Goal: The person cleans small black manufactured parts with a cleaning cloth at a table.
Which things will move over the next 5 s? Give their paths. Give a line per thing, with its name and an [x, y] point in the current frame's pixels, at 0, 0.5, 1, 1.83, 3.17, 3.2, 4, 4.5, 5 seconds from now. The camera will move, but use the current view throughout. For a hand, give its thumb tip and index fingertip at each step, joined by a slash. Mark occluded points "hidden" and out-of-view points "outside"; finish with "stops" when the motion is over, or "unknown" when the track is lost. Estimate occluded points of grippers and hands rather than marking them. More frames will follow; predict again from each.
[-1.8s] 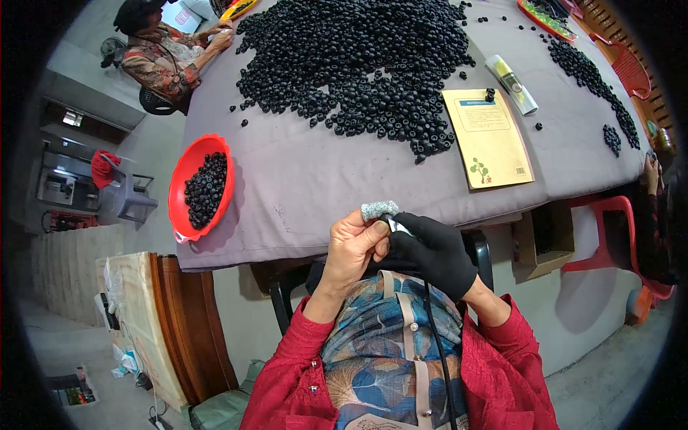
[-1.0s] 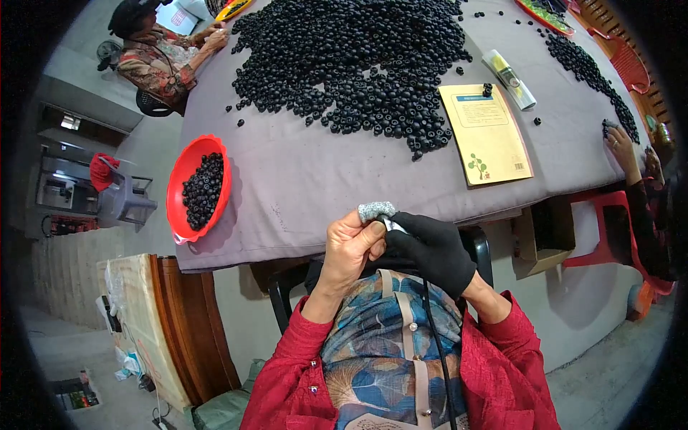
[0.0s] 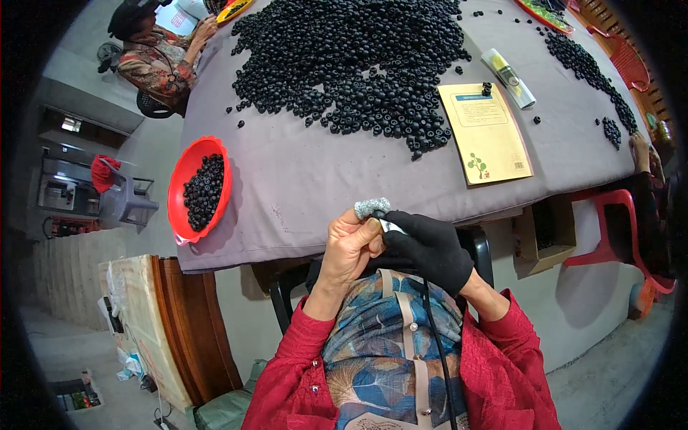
small metal trimming knife: [390, 227] [388, 224] [390, 211] [422, 192] [423, 195] [423, 195] [421, 198] [421, 197] [416, 204]
small black plastic part: [378, 215] [377, 217] [183, 189] hidden hidden hidden hidden hidden hidden
small black plastic part: hidden hidden hidden hidden [410, 211] [410, 211] [407, 216] [405, 216] [396, 209]
left hand: [375, 220]/[383, 205] [376, 220]/[383, 208] [194, 187]/[177, 176] [431, 161]/[424, 149] [413, 212]/[417, 205] [413, 214]/[417, 207] [409, 216]/[413, 216] [406, 216]/[411, 217] [393, 211]/[400, 204]
right hand: [393, 241]/[388, 215] [392, 240]/[389, 219] [396, 225]/[391, 210] [424, 204]/[420, 190] [418, 198]/[409, 196] [417, 199]/[409, 197] [413, 201]/[404, 204] [413, 204]/[405, 202] [417, 218]/[414, 194]

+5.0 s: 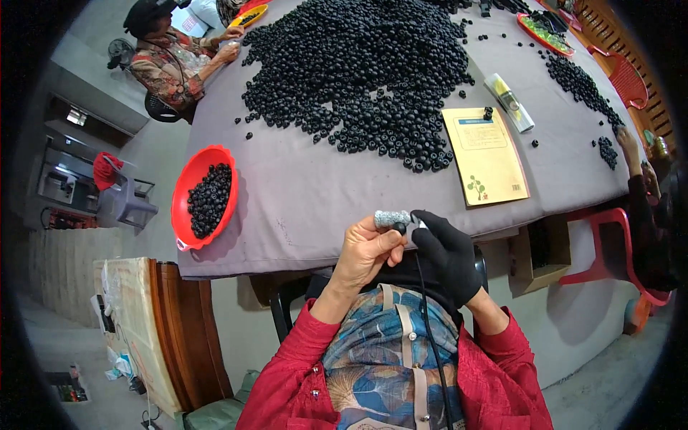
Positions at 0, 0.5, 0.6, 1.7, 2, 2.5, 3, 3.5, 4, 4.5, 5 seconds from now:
small metal trimming knife: [418, 224] [405, 243] [406, 244] [404, 240] [404, 241] [403, 241] [402, 237] [402, 235] [401, 239] [403, 237] [403, 233]
right hand: [419, 237]/[417, 215] [405, 261]/[406, 231] [405, 260]/[404, 231] [405, 256]/[405, 230] [405, 255]/[404, 231] [405, 254]/[401, 236] [403, 252]/[399, 235] [405, 245]/[400, 232] [405, 250]/[400, 232] [404, 248]/[400, 231] [406, 244]/[401, 231]

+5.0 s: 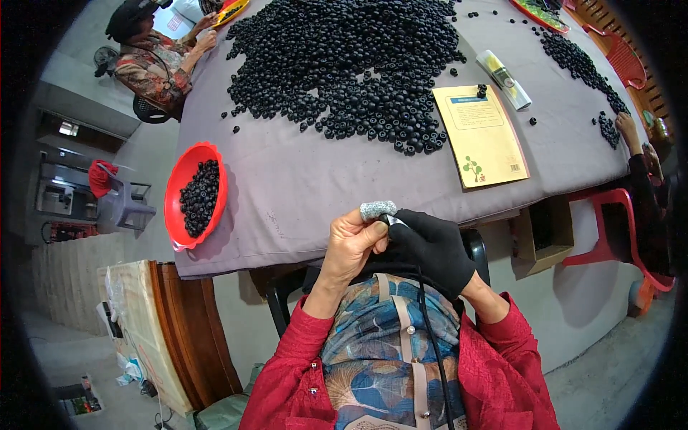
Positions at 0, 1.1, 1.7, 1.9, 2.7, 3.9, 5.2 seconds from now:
small metal trimming knife: [394, 220] [405, 220] [409, 214] [413, 211] [415, 211] [410, 209] [389, 231]
small black plastic part: hidden hidden hidden hidden [378, 140] [393, 221] [378, 218]
left hand: [384, 222]/[391, 209] [326, 218]/[331, 204] [210, 192]/[204, 194] [289, 171]/[287, 163] [380, 148]/[373, 139] [391, 225]/[394, 218] [374, 222]/[384, 207]
right hand: [398, 232]/[393, 218] [392, 227]/[388, 217] [395, 221]/[390, 216] [401, 214]/[393, 210] [401, 214]/[396, 208] [400, 217]/[393, 207] [391, 247]/[388, 219]

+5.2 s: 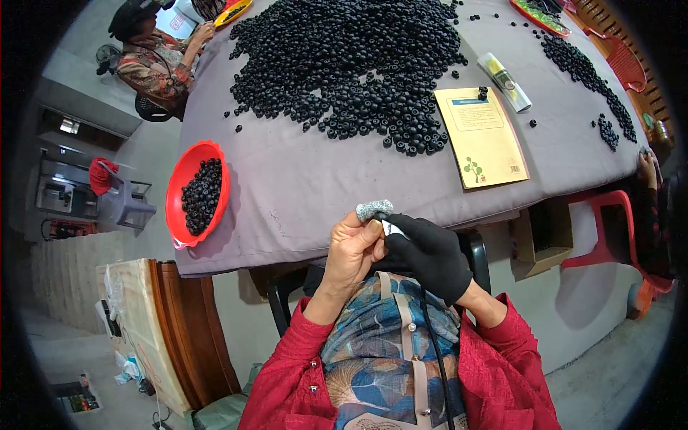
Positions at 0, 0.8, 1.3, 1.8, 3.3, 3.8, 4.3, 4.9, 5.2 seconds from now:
small metal trimming knife: [391, 229] [392, 223] [392, 223] [391, 222] [394, 218] [405, 210] [406, 215] [403, 218] [413, 212]
small black plastic part: [381, 216] [381, 215] [381, 216] [381, 216] [383, 216] [390, 227] hidden hidden hidden
left hand: [376, 220]/[386, 205] [378, 220]/[387, 207] [381, 220]/[389, 208] [381, 219]/[389, 207] [380, 219]/[390, 209] [391, 230]/[399, 232] [242, 202]/[239, 192] [283, 175]/[281, 168] [386, 152]/[384, 140]
right hand: [393, 244]/[391, 217] [396, 239]/[391, 216] [395, 237]/[390, 219] [394, 235]/[389, 218] [394, 238]/[390, 217] [387, 253]/[388, 218] [394, 222]/[392, 216] [392, 225]/[390, 215] [402, 217]/[397, 209]

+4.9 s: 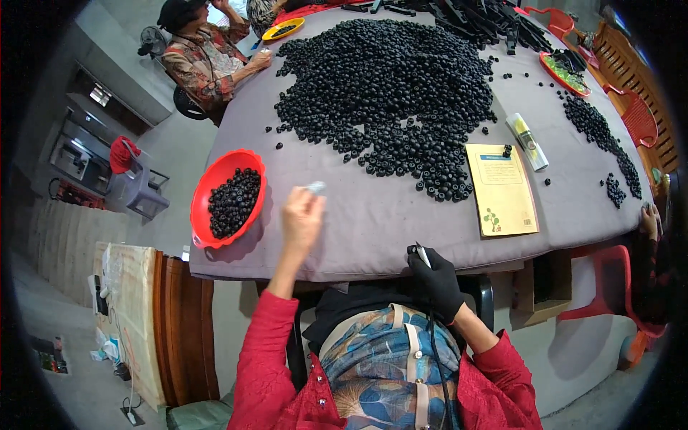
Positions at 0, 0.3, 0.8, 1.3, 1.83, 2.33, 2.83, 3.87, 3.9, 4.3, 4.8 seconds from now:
small metal trimming knife: [423, 256] [433, 251] [441, 247] [443, 244] [442, 247] [438, 242] [418, 264] stops
small black plastic part: hidden [416, 189] [410, 197] [425, 259] [422, 258] [412, 249] [406, 252] stops
left hand: [319, 199]/[318, 193] [414, 194]/[414, 183] [410, 200]/[411, 193] [426, 265]/[431, 256] [424, 260]/[426, 254] [410, 253]/[416, 240] [403, 257]/[411, 245] [405, 259]/[411, 247] stops
right hand: [413, 261]/[411, 252] [423, 255]/[419, 247] [429, 249]/[426, 241] [436, 245]/[429, 240] [429, 250]/[430, 238] [434, 255]/[433, 237] [413, 281]/[413, 256] [414, 277]/[414, 256] stops

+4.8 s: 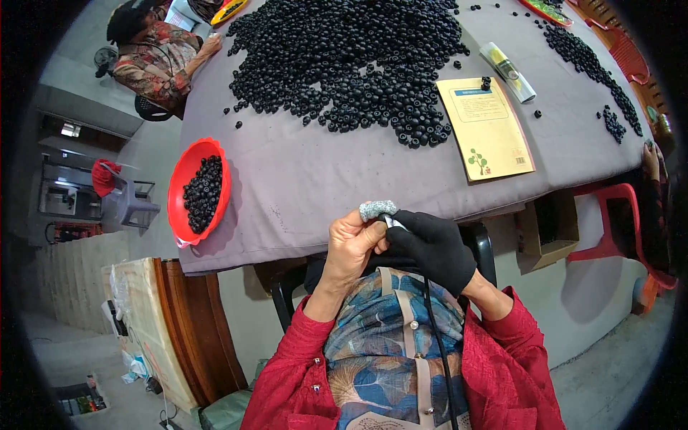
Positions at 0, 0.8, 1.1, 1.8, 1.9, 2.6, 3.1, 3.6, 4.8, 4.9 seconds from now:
small metal trimming knife: [394, 223] [394, 224] [392, 219] [389, 216] [387, 217] [393, 209] [402, 201] [420, 199] [417, 205] [409, 215]
small black plastic part: hidden hidden hidden hidden hidden hidden [405, 141] [392, 181] [386, 211] [383, 209]
left hand: [383, 222]/[390, 210] [381, 217]/[388, 203] [382, 218]/[389, 205] [244, 199]/[240, 187] [210, 198]/[205, 189] [346, 170]/[345, 158] [405, 147]/[404, 135] [395, 181]/[396, 179] [383, 215]/[389, 205] [379, 214]/[387, 202]
right hand: [396, 236]/[391, 217] [397, 237]/[391, 212] [394, 233]/[388, 220] [396, 229]/[390, 216] [392, 234]/[385, 219] [397, 220]/[395, 209] [406, 213]/[402, 202] [411, 207]/[413, 192] [409, 222]/[409, 196] [407, 230]/[405, 204]

